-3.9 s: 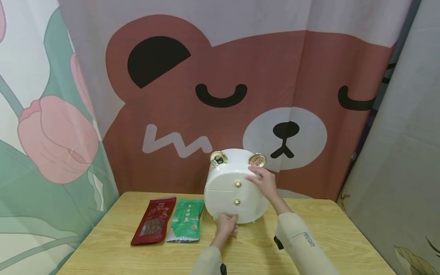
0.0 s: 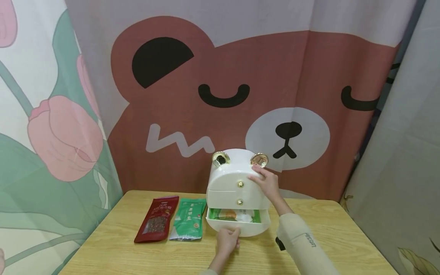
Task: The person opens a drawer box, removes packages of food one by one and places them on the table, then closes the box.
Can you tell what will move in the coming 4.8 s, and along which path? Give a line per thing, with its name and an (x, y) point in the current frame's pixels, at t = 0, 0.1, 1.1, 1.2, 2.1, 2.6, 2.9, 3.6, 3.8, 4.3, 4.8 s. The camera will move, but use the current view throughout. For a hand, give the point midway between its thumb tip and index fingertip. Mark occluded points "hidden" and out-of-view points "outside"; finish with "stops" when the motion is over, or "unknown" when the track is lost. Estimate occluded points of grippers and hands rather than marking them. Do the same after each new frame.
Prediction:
white drawer with gold knob: (239, 223) (239, 223) (238, 225) (238, 225) (239, 227) (239, 228) (239, 228) (239, 230) stops
left hand: (242, 236) (242, 236) (241, 239) (241, 239) (241, 242) (240, 245) (241, 245) (240, 248) (240, 249) stops

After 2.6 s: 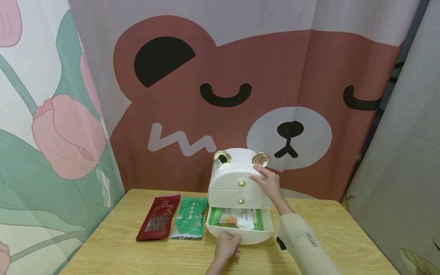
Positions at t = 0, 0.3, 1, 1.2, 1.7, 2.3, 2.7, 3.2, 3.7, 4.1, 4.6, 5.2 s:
left hand: (241, 244) (242, 244) (241, 247) (241, 247) (241, 249) (241, 251) (241, 251) (240, 252) (240, 251) (241, 254) (242, 256) (242, 258)

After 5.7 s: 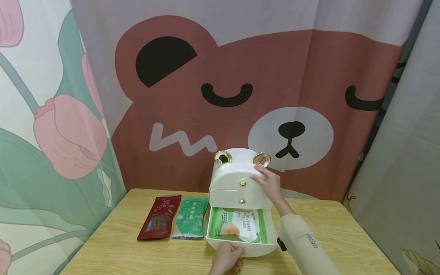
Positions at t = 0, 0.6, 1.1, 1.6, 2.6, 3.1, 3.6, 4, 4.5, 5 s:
left hand: (244, 258) (243, 259) (243, 260) (243, 260) (240, 262) (239, 261) (241, 253) (241, 249) (242, 243) (242, 236)

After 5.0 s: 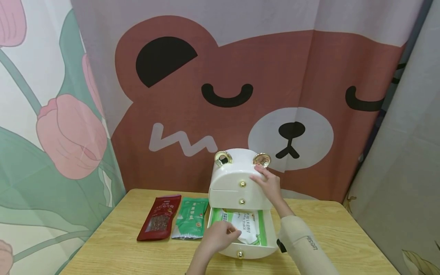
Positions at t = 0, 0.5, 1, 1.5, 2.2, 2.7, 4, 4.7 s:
left hand: (242, 236) (242, 232) (242, 228) (243, 227) (242, 223) (239, 221) stops

